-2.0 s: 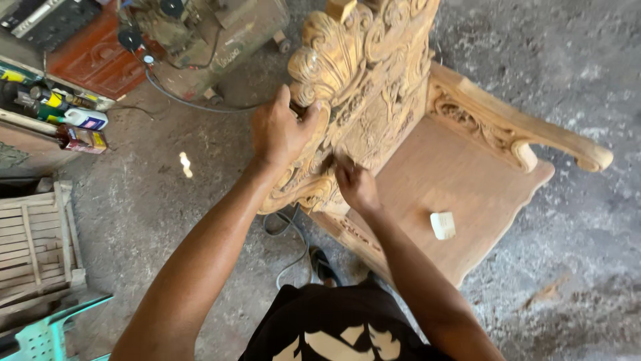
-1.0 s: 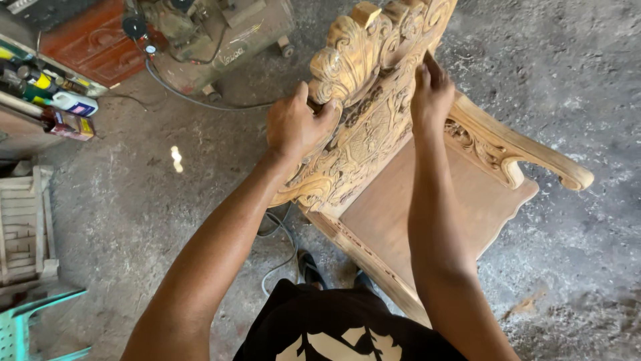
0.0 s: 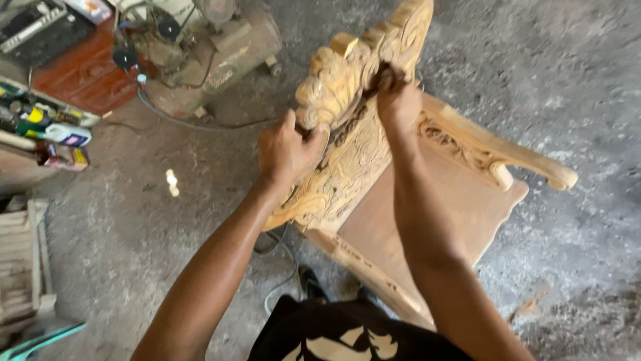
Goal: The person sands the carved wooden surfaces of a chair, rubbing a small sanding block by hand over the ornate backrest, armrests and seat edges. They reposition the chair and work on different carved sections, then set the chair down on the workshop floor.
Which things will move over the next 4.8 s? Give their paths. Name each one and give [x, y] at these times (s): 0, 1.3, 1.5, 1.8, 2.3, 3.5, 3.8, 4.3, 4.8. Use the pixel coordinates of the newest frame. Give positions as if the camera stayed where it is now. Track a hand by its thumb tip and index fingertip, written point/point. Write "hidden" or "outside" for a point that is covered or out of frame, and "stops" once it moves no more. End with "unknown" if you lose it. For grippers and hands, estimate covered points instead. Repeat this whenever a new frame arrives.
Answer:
folded brown sandpaper: [388, 73] [429, 68] [408, 45] [411, 47] [410, 47] [370, 70] [324, 174] [334, 212] [397, 249]
left hand: [320, 128]/[298, 130] [319, 128]/[298, 129] [316, 130]/[297, 131] [316, 131]/[295, 132] [316, 130]/[296, 131] [315, 127]/[295, 126] [317, 128]/[294, 126] [315, 124]/[294, 123] [320, 118]/[298, 116]
right hand: [379, 76]/[374, 84] [415, 47]/[408, 38] [414, 39]/[412, 45] [408, 36]/[411, 35] [409, 43]/[410, 31] [374, 75]/[372, 69] [332, 168]/[335, 153] [333, 216]/[328, 202] [395, 255]/[395, 242]

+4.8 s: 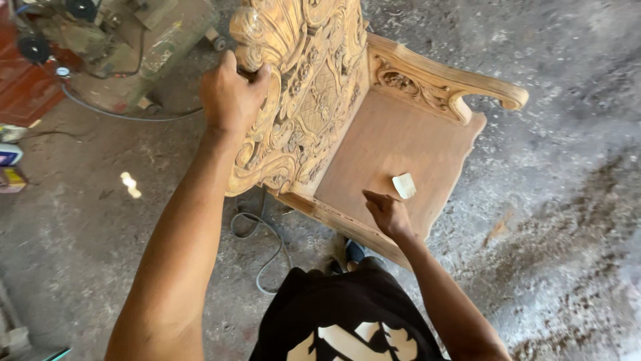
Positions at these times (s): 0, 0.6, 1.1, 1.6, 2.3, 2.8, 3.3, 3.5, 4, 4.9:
folded brown sandpaper: [372, 197] [449, 280] [569, 256] [510, 169] [430, 120] [386, 94] [395, 96] [387, 96] [378, 89] [380, 103]
left hand: [266, 67]/[243, 68] [328, 244]/[314, 220] [584, 304]/[566, 262] [553, 181]/[500, 144] [438, 112]/[421, 111] [382, 88]/[376, 91] [388, 94]/[384, 94] [397, 89]/[400, 87] [380, 86]/[373, 87] [381, 102]/[378, 105]
right hand: [370, 203]/[368, 191] [443, 288]/[440, 269] [591, 248]/[572, 246] [514, 166]/[502, 168] [435, 78]/[434, 75] [363, 67]/[366, 62] [371, 65]/[373, 62] stops

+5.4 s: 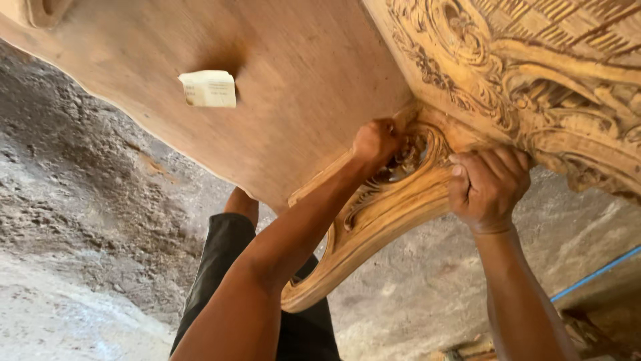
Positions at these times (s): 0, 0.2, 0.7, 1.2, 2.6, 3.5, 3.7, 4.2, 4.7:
folded brown sandpaper: [403, 120] [406, 118] [397, 112] [367, 138] [448, 89] [451, 85] [465, 87] [445, 103] [435, 100]
left hand: [414, 127]/[405, 126] [417, 123]/[410, 121] [399, 126]/[390, 127] [355, 136]/[361, 125] [385, 235]/[362, 205] [388, 231]/[367, 204] [391, 232]/[370, 204] stops
right hand: [461, 161]/[454, 159] [461, 163]/[454, 157] [459, 161]/[454, 157] [433, 152]/[443, 145] [452, 95]/[469, 82] [447, 81]/[442, 72] [473, 75]/[446, 53] [453, 106]/[500, 101] [441, 97]/[464, 94]

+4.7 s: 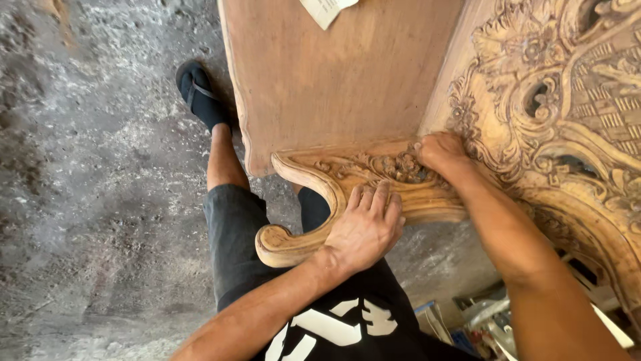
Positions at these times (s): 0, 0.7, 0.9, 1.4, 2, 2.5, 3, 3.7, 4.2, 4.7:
folded brown sandpaper: [417, 147] [434, 132] [423, 151] [414, 145] [395, 143] [345, 134] [355, 152] [345, 156] [373, 161] [354, 153]
left hand: [400, 224]/[393, 195] [397, 223]/[391, 194] [397, 223]/[389, 194] [395, 223]/[388, 194] [345, 222]/[340, 190] [341, 225]/[341, 196] [342, 219]/[341, 187] [339, 217]/[339, 189] [341, 220]/[341, 192] [343, 221]/[346, 195]
right hand: [425, 148]/[434, 155] [428, 145]/[437, 147] [425, 156]/[436, 157] [421, 147]/[428, 147] [384, 153]/[390, 153] [348, 152]/[355, 148] [355, 158]/[366, 161] [345, 165]/[354, 169] [362, 175]/[363, 164] [353, 155]/[363, 151]

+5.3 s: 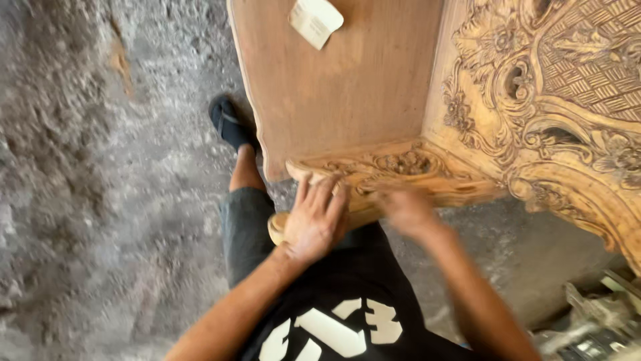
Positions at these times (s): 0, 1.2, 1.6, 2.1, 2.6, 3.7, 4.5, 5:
folded brown sandpaper: [381, 193] [370, 296] [457, 329] [498, 284] outside outside [510, 108] [439, 149]
left hand: [345, 208]/[347, 183] [326, 335]/[343, 262] [460, 338]/[467, 324] [501, 289]/[511, 274] outside outside [516, 104]/[521, 93] [435, 135]/[431, 136]
right hand: [402, 198]/[388, 193] [385, 289]/[382, 280] [497, 337]/[480, 314] [608, 360]/[629, 353] outside outside outside outside

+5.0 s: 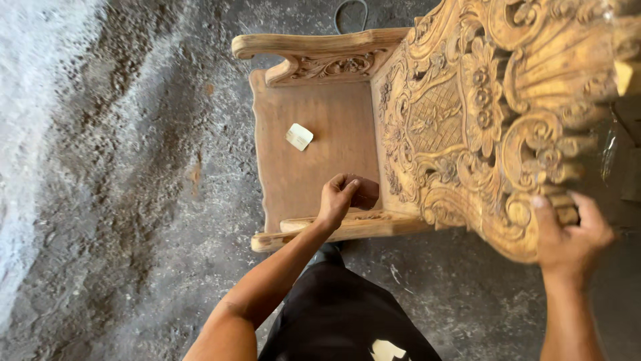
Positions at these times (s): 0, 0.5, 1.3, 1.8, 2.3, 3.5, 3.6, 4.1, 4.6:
folded brown sandpaper: [365, 193] [329, 268] [360, 147] [371, 123] [371, 102] [362, 103] [371, 104] [370, 109] [368, 108]
left hand: [357, 182]/[359, 185] [323, 255]/[327, 247] [320, 82]/[320, 35] [318, 69]/[315, 60] [320, 66]/[316, 57] [321, 67]/[320, 59] stops
right hand: [544, 203]/[565, 202] [341, 276]/[341, 251] [354, 143]/[363, 139] [364, 115]/[368, 104] [362, 106]/[367, 92] [354, 96]/[360, 85] [354, 99]/[359, 88] [350, 104]/[357, 95] [357, 101]/[367, 90]

